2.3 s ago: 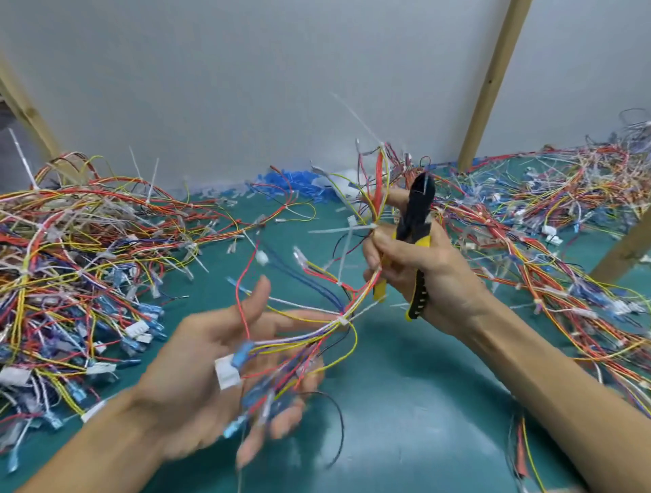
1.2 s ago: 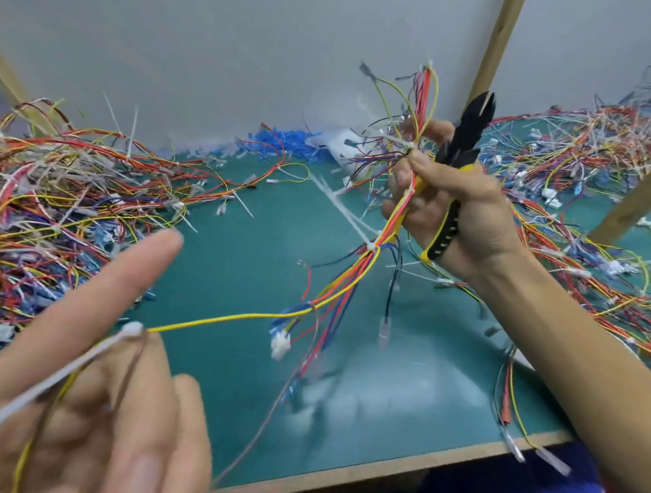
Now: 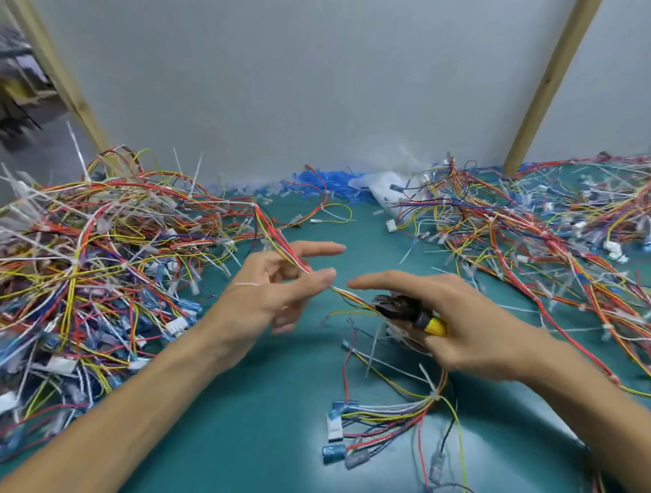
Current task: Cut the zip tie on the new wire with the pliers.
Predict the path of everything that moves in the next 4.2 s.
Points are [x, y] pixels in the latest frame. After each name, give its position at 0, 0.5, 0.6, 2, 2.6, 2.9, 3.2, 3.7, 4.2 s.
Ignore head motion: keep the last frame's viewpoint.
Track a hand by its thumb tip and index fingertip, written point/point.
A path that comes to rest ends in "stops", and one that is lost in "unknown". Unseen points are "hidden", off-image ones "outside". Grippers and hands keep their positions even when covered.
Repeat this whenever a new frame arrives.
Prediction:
yellow and black cutting pliers: [417, 316] [413, 308] [418, 304] [440, 299] [425, 322] [417, 351] [406, 340] [414, 323] [450, 268]
multicolored wire bundle with zip ties: [381, 313] [371, 307] [374, 310] [395, 302] [379, 330] [367, 360] [363, 345] [390, 334] [398, 280]
left hand: [334, 277]/[342, 256] [282, 260]/[282, 224] [278, 272]/[283, 219] [282, 246]/[289, 229] [259, 220]/[247, 174] [286, 247]/[276, 189] [294, 267]/[303, 235] [299, 282]/[286, 276] [344, 330]/[368, 330]
right hand: [404, 321]/[353, 284] [387, 325]/[399, 312] [391, 321]/[413, 317] [443, 306]/[433, 298] [392, 355]/[382, 352] [386, 388]/[376, 388] [370, 373]/[364, 372] [388, 354]/[362, 339] [408, 265]/[398, 245]

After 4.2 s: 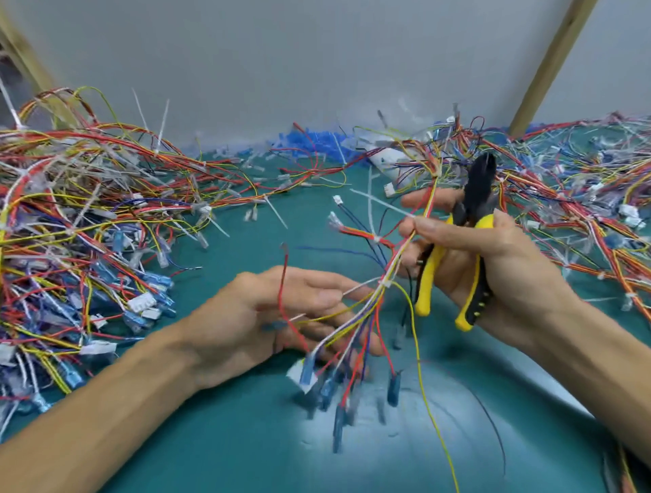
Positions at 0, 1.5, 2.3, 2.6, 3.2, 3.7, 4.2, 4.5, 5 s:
yellow and black cutting pliers: [465, 232] [441, 281] [462, 253] [459, 252] [431, 346] [431, 270] [461, 242] [470, 240] [435, 254]
multicolored wire bundle with zip ties: [404, 246] [327, 207] [381, 261] [435, 298] [353, 351] [379, 341] [391, 352] [382, 355] [346, 374]
left hand: [340, 305]/[368, 305] [308, 252]/[315, 244] [339, 320]/[340, 307] [356, 375]/[377, 392] [298, 244]/[313, 234] [384, 349]/[391, 342] [387, 331]/[394, 301] [382, 320]/[396, 319] [342, 284]/[349, 313]
right hand: [415, 228]/[403, 205] [398, 313]/[386, 317] [413, 220]/[398, 247] [411, 246]/[400, 252] [392, 400]/[386, 386] [375, 261]/[385, 283] [408, 236]/[409, 231] [408, 227]/[418, 222] [375, 249]/[386, 263]

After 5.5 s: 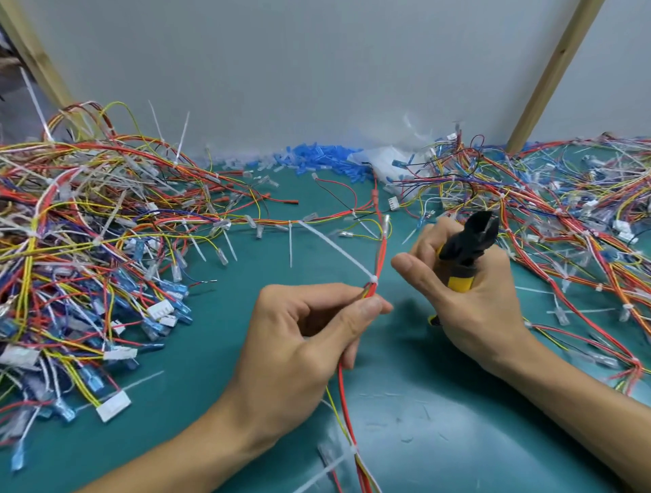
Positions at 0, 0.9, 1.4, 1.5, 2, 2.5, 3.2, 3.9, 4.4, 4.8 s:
yellow and black cutting pliers: [460, 264] [485, 243] [463, 248] [459, 262] [420, 258] [404, 265] [406, 270] [419, 284] [419, 276] [413, 273]
multicolored wire bundle with zip ties: [342, 386] [388, 386] [324, 366] [331, 369] [308, 364] [295, 386] [298, 389] [321, 399] [323, 393] [311, 393]
left hand: [376, 301]/[386, 314] [399, 328]/[399, 316] [316, 241]/[326, 255] [311, 251]/[316, 256] [313, 239]/[323, 249] [339, 262]/[349, 279] [340, 265]/[351, 284] [345, 267]/[353, 246] [350, 259]/[357, 290] [341, 262]/[362, 300]
right hand: [393, 252]/[424, 274] [406, 261]/[424, 245] [412, 228]/[413, 261] [417, 232]/[415, 261] [389, 271]/[392, 252] [393, 276]/[400, 253] [401, 269]/[401, 262] [404, 313]/[409, 316] [400, 310]/[397, 299] [386, 303]/[390, 279]

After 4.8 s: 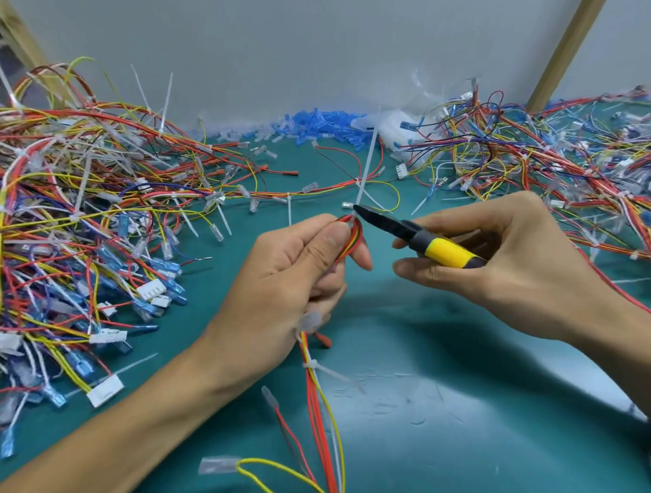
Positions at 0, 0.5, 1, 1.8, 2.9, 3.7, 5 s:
yellow and black cutting pliers: [425, 242] [426, 240] [424, 235] [417, 257] [417, 262] [417, 259] [416, 270]
left hand: [342, 231]/[366, 273] [334, 222]/[319, 285] [329, 221]/[318, 270] [344, 248]/[324, 288] [343, 245]/[320, 290] [344, 247]/[323, 294] [346, 250]/[328, 298]
right hand: [394, 277]/[399, 250] [403, 258]/[405, 243] [405, 252]/[403, 235] [394, 276]/[400, 268] [402, 281]/[432, 283] [394, 276]/[433, 277] [388, 283]/[423, 294]

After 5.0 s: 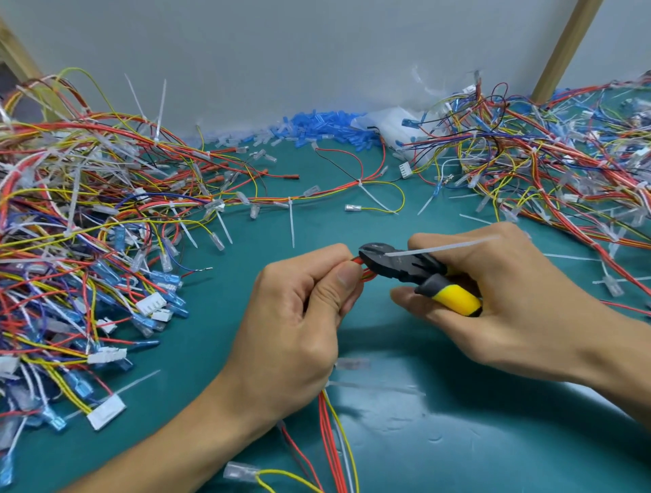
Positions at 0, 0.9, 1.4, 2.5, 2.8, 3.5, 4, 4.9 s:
yellow and black cutting pliers: [427, 276] [431, 285] [430, 274] [431, 278] [426, 274] [423, 271] [423, 267] [476, 210]
multicolored wire bundle with zip ties: [323, 396] [327, 400] [327, 409] [333, 403] [334, 403] [336, 388] [333, 394] [329, 397]
left hand: [352, 258]/[335, 309] [360, 265]/[337, 316] [359, 256]/[338, 313] [357, 255]/[342, 307] [354, 251]/[343, 304] [348, 244]/[345, 303] [343, 250]/[346, 304] [343, 250]/[337, 297]
right hand: [398, 291]/[436, 302] [452, 310]/[441, 312] [449, 295]/[453, 276] [454, 312]/[452, 298] [440, 311]/[453, 302] [441, 286]/[448, 286] [447, 296]/[448, 278] [474, 267]/[486, 244]

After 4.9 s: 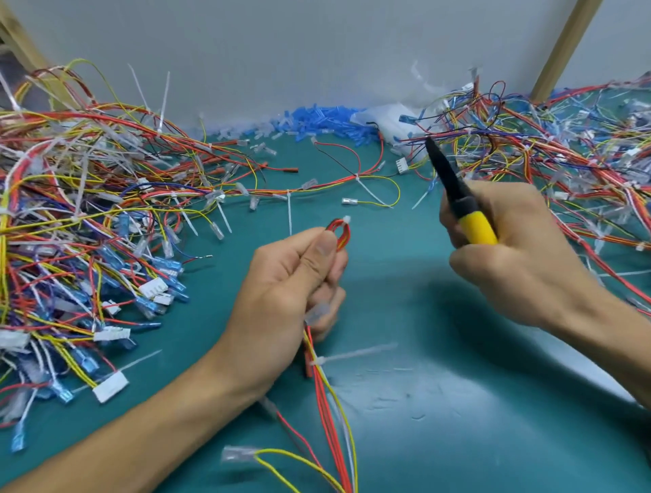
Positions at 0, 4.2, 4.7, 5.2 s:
yellow and black cutting pliers: [463, 203] [423, 234] [416, 246] [413, 261]
multicolored wire bundle with zip ties: [318, 374] hidden hidden [384, 339]
right hand: [460, 257]/[472, 236] [404, 255]/[426, 240] [401, 266]/[426, 263] [388, 293]/[411, 286]

